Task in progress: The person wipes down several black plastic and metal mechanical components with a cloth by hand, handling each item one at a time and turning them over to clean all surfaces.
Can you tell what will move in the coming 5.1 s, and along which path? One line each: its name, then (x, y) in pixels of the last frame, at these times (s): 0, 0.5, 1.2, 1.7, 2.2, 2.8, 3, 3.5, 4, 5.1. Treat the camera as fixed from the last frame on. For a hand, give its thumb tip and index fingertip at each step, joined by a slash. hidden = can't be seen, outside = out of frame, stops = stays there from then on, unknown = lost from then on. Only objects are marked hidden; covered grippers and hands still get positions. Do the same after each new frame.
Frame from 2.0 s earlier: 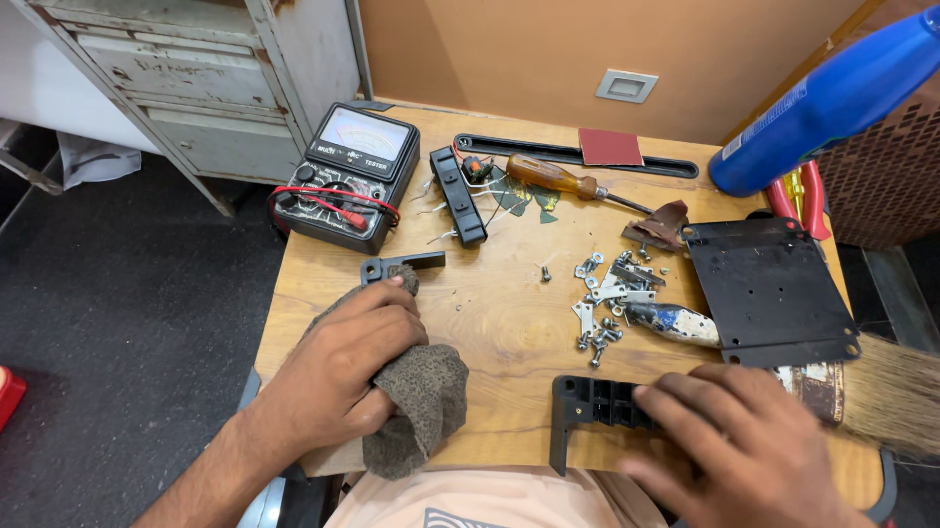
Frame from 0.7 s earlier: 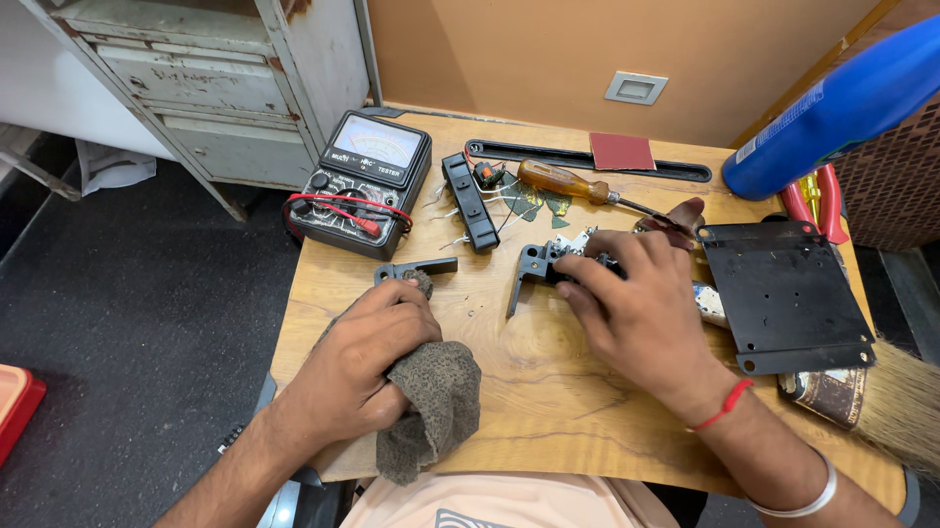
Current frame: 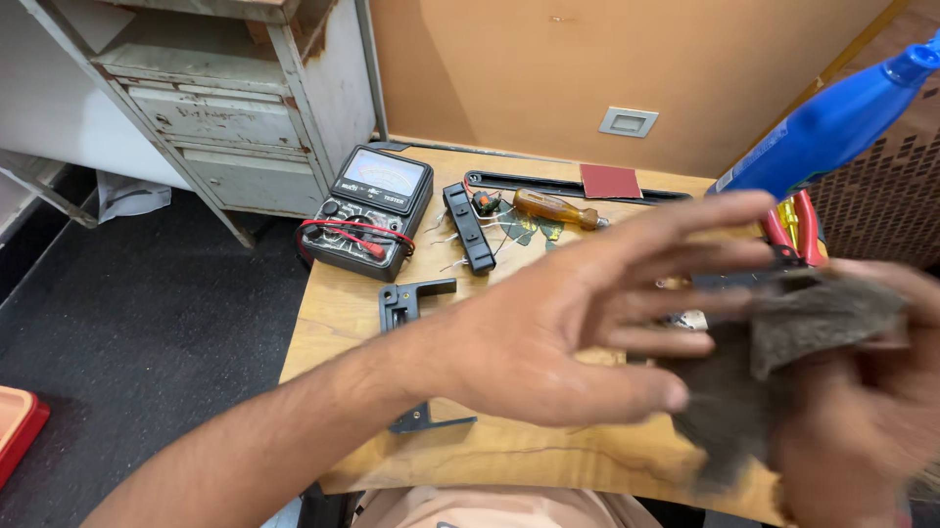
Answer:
grey-brown cleaning cloth: (764, 359) (634, 313) (598, 311) (595, 304) (627, 285) (618, 287) (623, 288) (579, 280) (578, 270) (601, 317)
black ribbed plastic terminal bracket: (580, 291) (580, 293) (567, 297) (565, 296) (544, 293) (518, 313) (517, 301) (548, 295) (553, 297) (511, 306)
left hand: (652, 368)/(720, 215) (535, 333)/(504, 300) (516, 322)/(498, 298) (514, 324)/(495, 300) (514, 322)/(495, 298) (514, 327)/(495, 304) (511, 323)/(496, 294) (515, 328)/(495, 296) stops
right hand: (771, 340)/(835, 294) (632, 295)/(617, 262) (555, 273)/(560, 253) (563, 282)/(558, 260) (564, 322)/(540, 303) (538, 320)/(506, 312) (531, 305)/(506, 291) (542, 263)/(540, 249) (549, 254)/(557, 247) (615, 264)/(633, 228)

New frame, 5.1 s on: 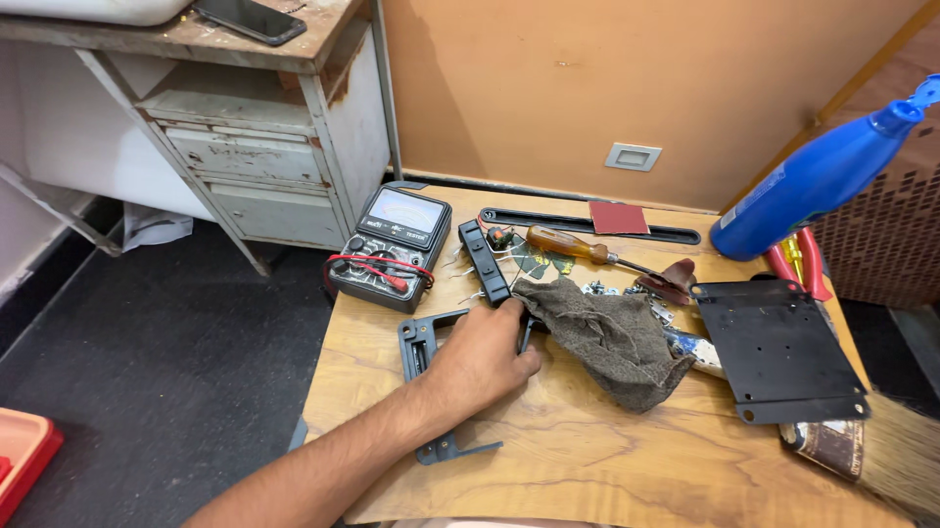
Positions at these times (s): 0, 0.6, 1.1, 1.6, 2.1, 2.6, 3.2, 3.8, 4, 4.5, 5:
grey-brown cleaning cloth: (614, 340) (614, 340) (614, 340) (613, 384) (710, 350) (682, 393) (670, 362) (622, 327) (660, 325) (609, 368) (592, 392)
black ribbed plastic terminal bracket: (527, 329) (526, 330) (527, 329) (533, 333) (605, 355) (635, 373) (635, 320) (560, 284) (566, 282) (556, 282) (560, 274)
left hand: (534, 352)/(513, 326) (533, 354)/(515, 323) (534, 352)/(514, 322) (533, 358)/(514, 331) (538, 350)/(528, 338) (561, 344)/(567, 310) (600, 300)/(575, 210) (523, 303)/(564, 213) (516, 298)/(557, 206) (513, 305)/(549, 203) (533, 341)/(565, 202)
right hand: (626, 290)/(641, 258) (715, 301)/(731, 268) (660, 315)/(672, 266) (561, 332)/(549, 310) (741, 280)/(741, 258) (661, 324)/(659, 300) (697, 298)/(672, 240) (633, 273)/(645, 252) (663, 279)/(678, 262) (634, 293)/(631, 259) (617, 296)/(608, 261)

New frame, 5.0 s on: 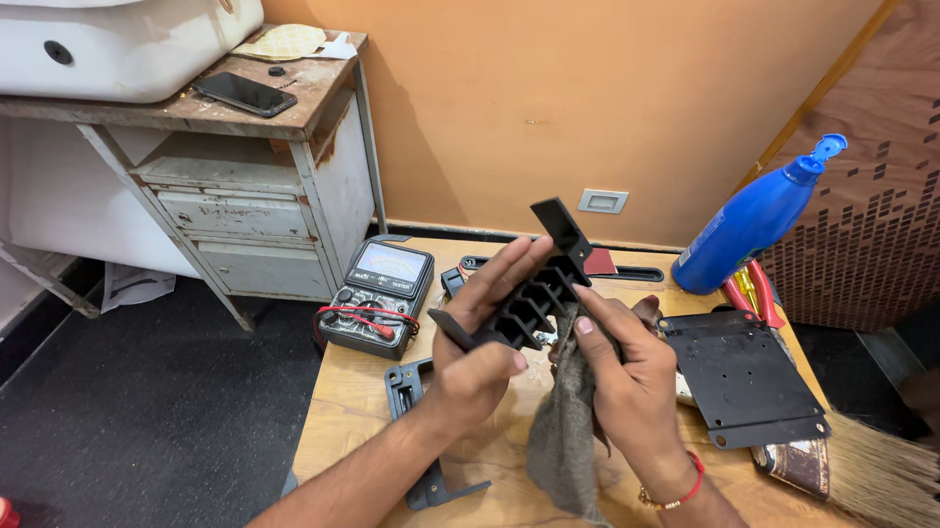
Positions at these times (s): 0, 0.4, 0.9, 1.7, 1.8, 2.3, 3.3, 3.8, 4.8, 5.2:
grey-brown cleaning cloth: (567, 418) (562, 384) (558, 414) (536, 381) (534, 374) (548, 399) (561, 400) (634, 314) (607, 300) (588, 277)
black ribbed plastic terminal bracket: (526, 308) (519, 310) (528, 313) (510, 297) (504, 299) (513, 311) (511, 318) (513, 313) (542, 350) (555, 353)
left hand: (505, 370)/(528, 244) (499, 385)/(515, 242) (503, 388)/(510, 241) (467, 360)/(488, 232) (469, 367)/(483, 230) (480, 388)/(497, 239) (482, 395)/(484, 240) (479, 391)/(480, 236) (484, 401)/(506, 256) (552, 428)/(541, 278)
right hand: (584, 326)/(575, 293) (570, 327)/(572, 291) (561, 340)/(569, 328) (558, 319)/(556, 297) (555, 323)/(553, 305) (569, 314)/(551, 296) (555, 332)/(555, 308) (680, 257)/(675, 253) (635, 233)/(577, 242) (570, 274)/(580, 275)

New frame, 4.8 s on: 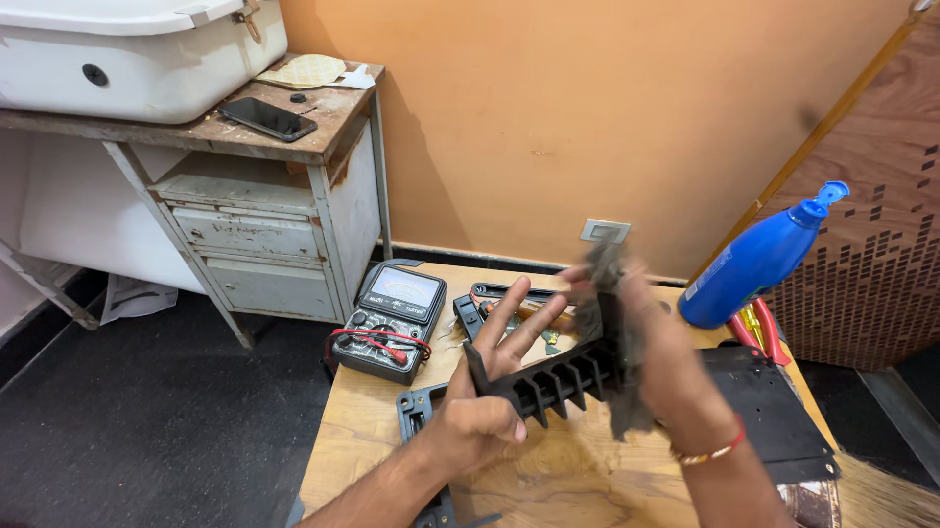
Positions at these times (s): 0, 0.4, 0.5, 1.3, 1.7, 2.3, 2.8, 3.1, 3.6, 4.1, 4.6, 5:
grey-brown cleaning cloth: (621, 330) (600, 305) (596, 309) (610, 361) (589, 367) (470, 314) (477, 409) (474, 386) (504, 350) (592, 395) (527, 386) (535, 322)
black ribbed plastic terminal bracket: (558, 378) (569, 381) (579, 409) (548, 386) (518, 345) (501, 385) (476, 353) (490, 394) (491, 376) (485, 366) (490, 378) (514, 388)
left hand: (502, 428)/(523, 283) (567, 456)/(559, 307) (578, 479)/(590, 332) (503, 420)/(508, 267) (443, 307)/(492, 300) (447, 296)/(498, 304) (441, 280)/(501, 295) (463, 290)/(517, 304) (457, 286)/(509, 300) (459, 285)/(506, 287) (457, 284)/(502, 308) (482, 297)/(538, 321)
right hand: (650, 266)/(591, 272) (582, 302)/(591, 303) (584, 309)/(609, 317) (637, 289)/(583, 314) (627, 328)/(584, 333) (479, 333)/(486, 312) (530, 411)/(492, 407) (515, 363)/(490, 339) (492, 369)/(489, 330) (570, 369)/(560, 348) (532, 392)/(504, 379) (535, 323)/(513, 279)

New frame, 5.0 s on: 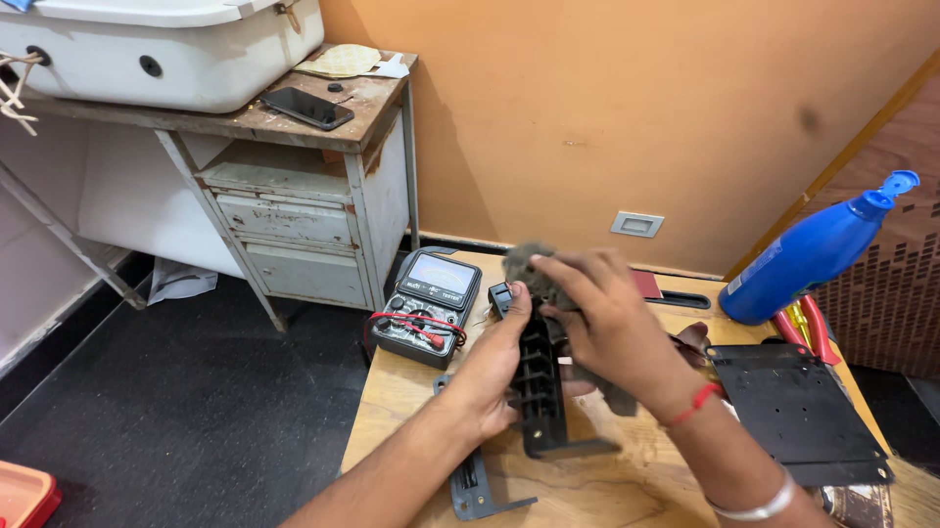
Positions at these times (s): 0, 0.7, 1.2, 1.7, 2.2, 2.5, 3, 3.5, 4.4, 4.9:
grey-brown cleaning cloth: (566, 308) (604, 298) (586, 314) (712, 311) (530, 376) (662, 314) (577, 353) (651, 333) (721, 385) (592, 363)
black ribbed plastic terminal bracket: (540, 374) (544, 378) (549, 394) (560, 338) (557, 347) (555, 353) (550, 367) (591, 350) (591, 341) (594, 351)
left hand: (511, 283)/(565, 309) (523, 289)/(585, 323) (554, 308)/(587, 320) (599, 367)/(553, 316) (569, 373)/(553, 346) (572, 366)/(533, 321) (590, 378)/(546, 297) (588, 381)/(565, 352) (585, 372)/(557, 350) (581, 387)/(557, 363)
right hand: (564, 309)/(545, 265) (631, 227)/(602, 251) (576, 323)/(580, 301) (717, 289)/(709, 275) (529, 309)/(531, 296) (675, 273)/(671, 261) (549, 329)/(561, 312) (629, 300)/(627, 297) (723, 352)/(772, 328) (601, 364)/(596, 321)

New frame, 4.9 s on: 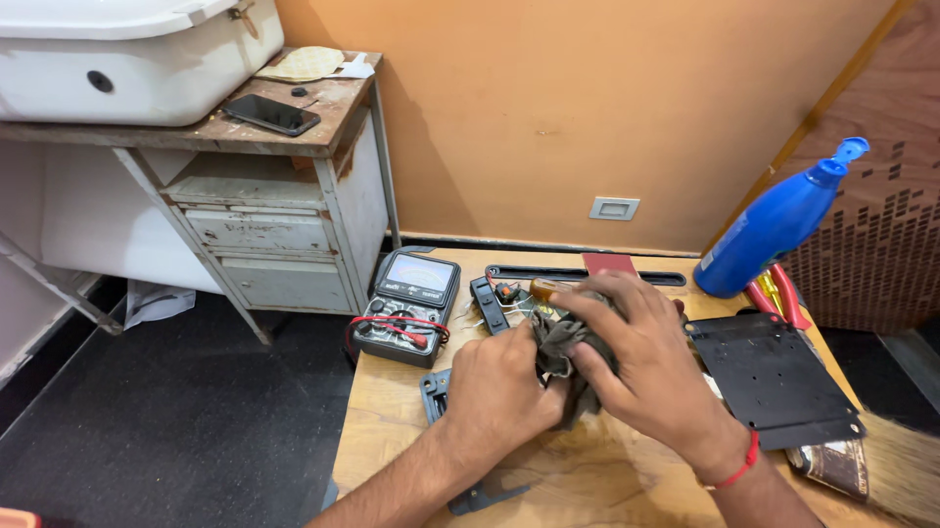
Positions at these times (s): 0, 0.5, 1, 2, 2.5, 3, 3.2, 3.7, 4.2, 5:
grey-brown cleaning cloth: (570, 349) (637, 361) (599, 387) (597, 379) (602, 394) (637, 363) (639, 375) (554, 347) (570, 373) (533, 343)
black ribbed plastic terminal bracket: (573, 337) (577, 347) (573, 338) (566, 320) (536, 299) (539, 294) (544, 299) (569, 331) (563, 334) (562, 341)
left hand: (563, 374)/(539, 352) (567, 377)/(538, 361) (563, 408)/(543, 350) (560, 361)/(544, 336) (560, 336)/(531, 328) (569, 337)/(543, 308) (572, 339)/(543, 300) (559, 347)/(576, 343) (523, 317)/(546, 333) (550, 333)/(557, 348)
right hand: (579, 349)/(571, 307) (640, 283)/(605, 279) (575, 361)/(573, 300) (607, 345)/(636, 342) (626, 375)/(623, 340) (674, 324)/(679, 323) (712, 312)/(711, 313) (590, 332)/(584, 309) (592, 356)/(592, 328) (597, 385)/(568, 338)

